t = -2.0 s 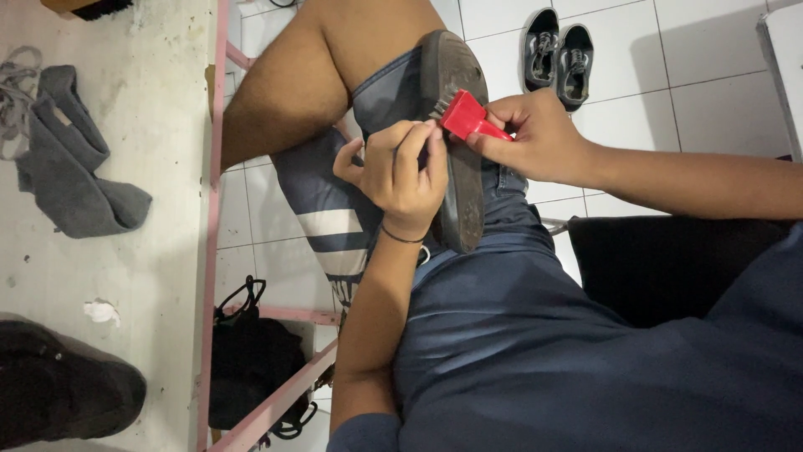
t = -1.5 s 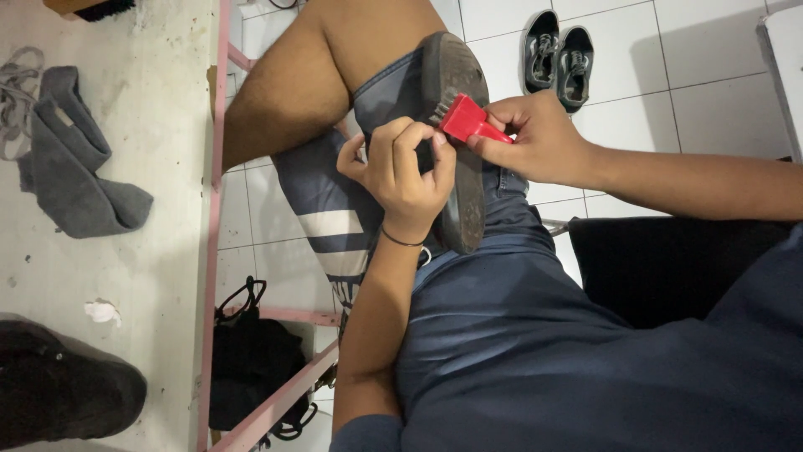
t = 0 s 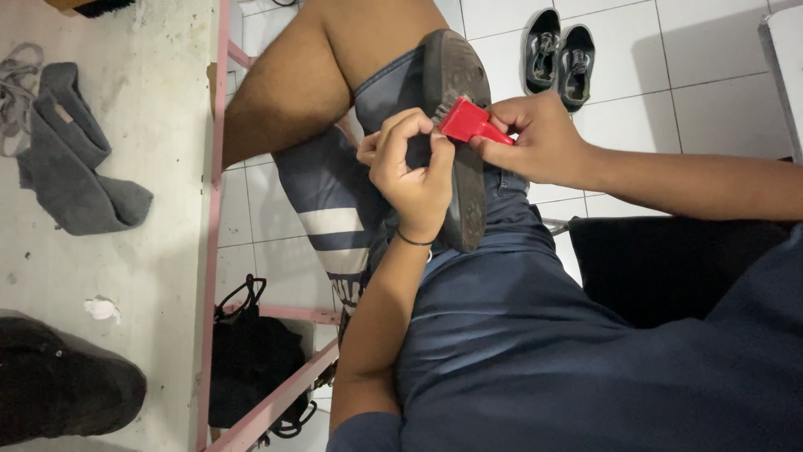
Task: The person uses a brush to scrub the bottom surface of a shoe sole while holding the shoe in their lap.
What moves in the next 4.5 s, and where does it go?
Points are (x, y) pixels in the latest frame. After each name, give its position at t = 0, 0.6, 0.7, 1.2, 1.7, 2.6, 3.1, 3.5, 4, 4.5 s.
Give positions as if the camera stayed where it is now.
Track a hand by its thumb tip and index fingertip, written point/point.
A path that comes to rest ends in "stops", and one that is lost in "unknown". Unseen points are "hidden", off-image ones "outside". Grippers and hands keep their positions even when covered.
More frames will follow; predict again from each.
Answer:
red scrub brush: (478, 126) (482, 124) (485, 126) (489, 143) (486, 154) (490, 144) (489, 146) (490, 145) (485, 151) (484, 152)
left hand: (435, 127)/(434, 131) (442, 124)/(441, 127) (432, 125)/(436, 129) (474, 193)/(427, 79) (477, 184)/(453, 97) (461, 149)/(425, 123) (450, 150)/(426, 130) (440, 156)/(407, 140) (454, 163)/(437, 154) (448, 159)/(430, 182)
right hand: (475, 139)/(505, 148) (476, 136)/(510, 148) (476, 139)/(511, 149) (476, 153)/(502, 167) (472, 168)/(504, 170) (478, 162)/(509, 165) (475, 159)/(507, 164) (476, 160)/(508, 164) (474, 167)/(495, 166) (472, 166)/(499, 165)

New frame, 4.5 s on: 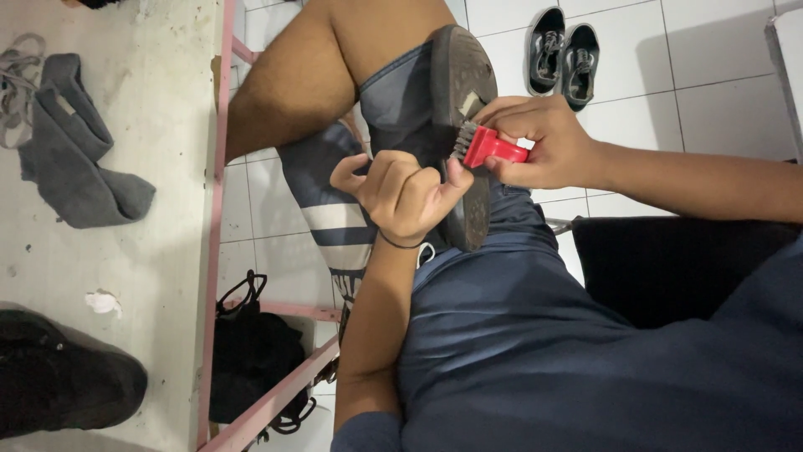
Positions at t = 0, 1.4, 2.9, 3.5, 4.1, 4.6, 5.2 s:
red scrub brush: (492, 148) (497, 133) (494, 144) (481, 168) (503, 68) (509, 99) (509, 86)
black shoe with worn sole: (458, 138) (458, 138) (458, 138) (455, 139) (452, 168) (471, 181) (470, 179)
left hand: (458, 155)/(438, 177) (462, 139)/(462, 143) (462, 143)/(429, 135) (456, 121)/(446, 93) (429, 175)/(443, 138) (480, 183)/(473, 111) (463, 182)/(476, 139)
right hand: (479, 162)/(507, 161) (485, 146)/(521, 153) (481, 162)/(516, 163) (476, 187)/(511, 169) (524, 83)/(506, 54) (522, 107)/(515, 91) (517, 92)/(520, 79)

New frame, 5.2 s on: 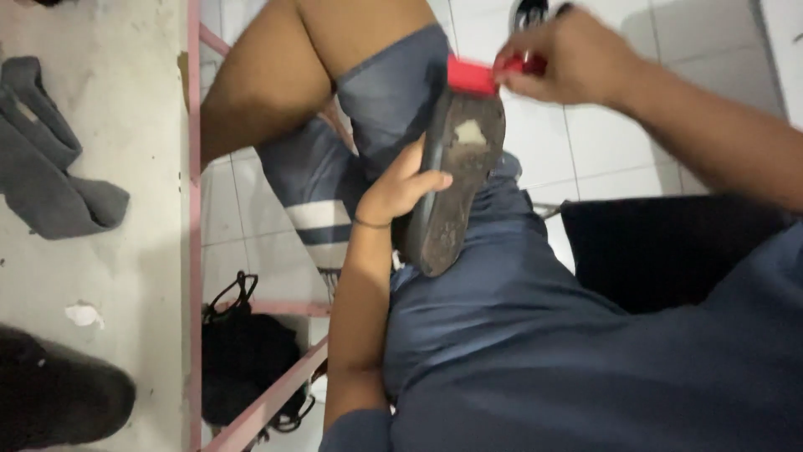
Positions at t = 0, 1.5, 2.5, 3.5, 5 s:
red scrub brush: (492, 73) (493, 106) (510, 69) (508, 85) (511, 69)
left hand: (449, 175)/(460, 130) (435, 173)/(449, 133) (452, 165)/(446, 88) (461, 173)/(452, 95) (463, 172)/(450, 96)
right hand: (500, 79)/(503, 65) (501, 118)/(497, 98) (512, 80)/(517, 68) (520, 96)/(527, 74) (520, 78)/(531, 56)

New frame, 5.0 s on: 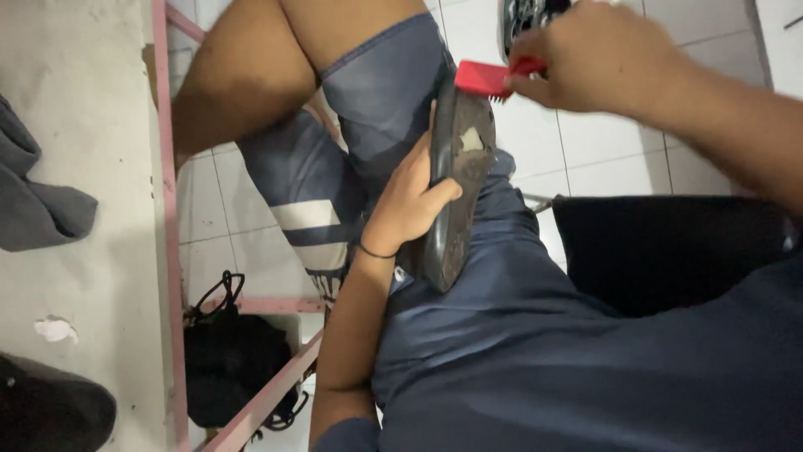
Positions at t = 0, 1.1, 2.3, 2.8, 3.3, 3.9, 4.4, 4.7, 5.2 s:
red scrub brush: (504, 75) (499, 110) hidden (474, 86) (470, 81) (488, 106) (505, 64) (495, 63) (490, 95)
black shoe with worn sole: (457, 182) (453, 183) (447, 183) (447, 182) (446, 181) (437, 182) stops
left hand: (454, 185)/(440, 104) (454, 186)/(444, 103) (441, 193)/(435, 115) (433, 191)/(445, 148) (430, 192)/(442, 147) (424, 186)/(438, 142) (424, 186)/(437, 142) stops
right hand: (514, 86)/(525, 62) (511, 121)/(518, 102) unknown

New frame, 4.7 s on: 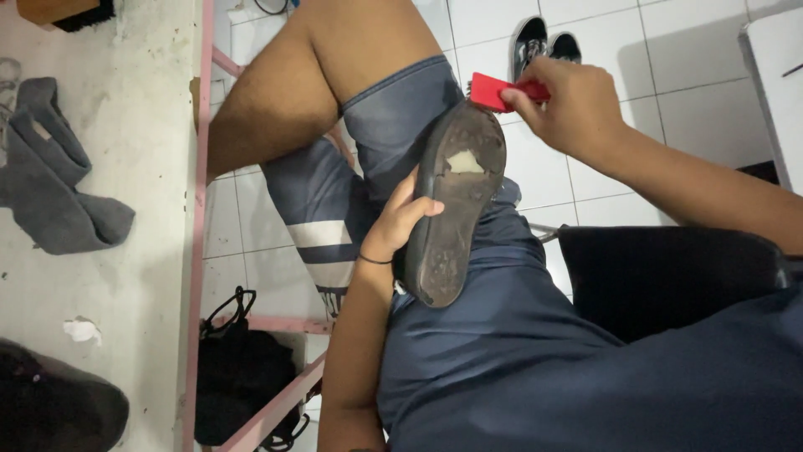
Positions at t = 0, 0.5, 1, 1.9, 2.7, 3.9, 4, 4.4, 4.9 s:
red scrub brush: (507, 93) (502, 121) (495, 147) (500, 113) (502, 101) (505, 157) (506, 146) (500, 133) (491, 145)
left hand: (439, 201)/(452, 161) (439, 200)/(450, 157) (445, 197)/(446, 151) (439, 199)/(449, 157) (440, 197)/(450, 154) (428, 200)/(440, 146) (427, 201)/(439, 145) (410, 203)/(423, 154) (412, 183)/(425, 151)
right hand: (504, 103)/(516, 103) (501, 113)/(516, 115) (501, 135)/(521, 139) (503, 106)/(518, 115) (495, 101)/(513, 105) (504, 138)/(524, 145) (505, 126)/(524, 132) (500, 113)/(528, 126) (484, 132)/(514, 145)

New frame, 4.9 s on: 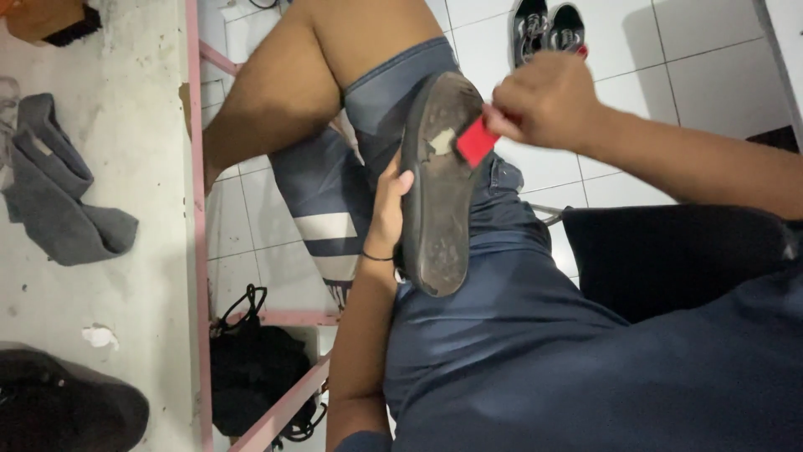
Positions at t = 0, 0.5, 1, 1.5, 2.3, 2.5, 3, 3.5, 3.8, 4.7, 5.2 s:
red scrub brush: (487, 128) (452, 229) (444, 205) (428, 168) (440, 163) (445, 200) (437, 164) (441, 175) (444, 186) (442, 146) (452, 192)
black shoe with worn sole: (440, 183) (430, 174) (425, 179) (414, 174) (391, 176) (392, 166) (384, 175) (393, 175) stops
left hand: (408, 172)/(421, 139) (396, 161)/(411, 132) (389, 166)/(406, 141) (368, 160)/(412, 142) (350, 190)/(383, 146) (358, 186)/(391, 146) (368, 208)/(372, 161) (382, 201)/(380, 152) (383, 201)/(379, 151) (398, 214)/(386, 184) (387, 189)/(389, 156)
right hand: (479, 115)/(511, 126) (431, 221)/(455, 207) (426, 207)/(455, 190) (410, 171)/(441, 163) (426, 149)/(457, 145) (424, 186)/(439, 177) (422, 167)/(455, 162) (421, 161)/(454, 155) (425, 186)/(453, 174) (429, 145)/(457, 140) (432, 176)/(460, 170)

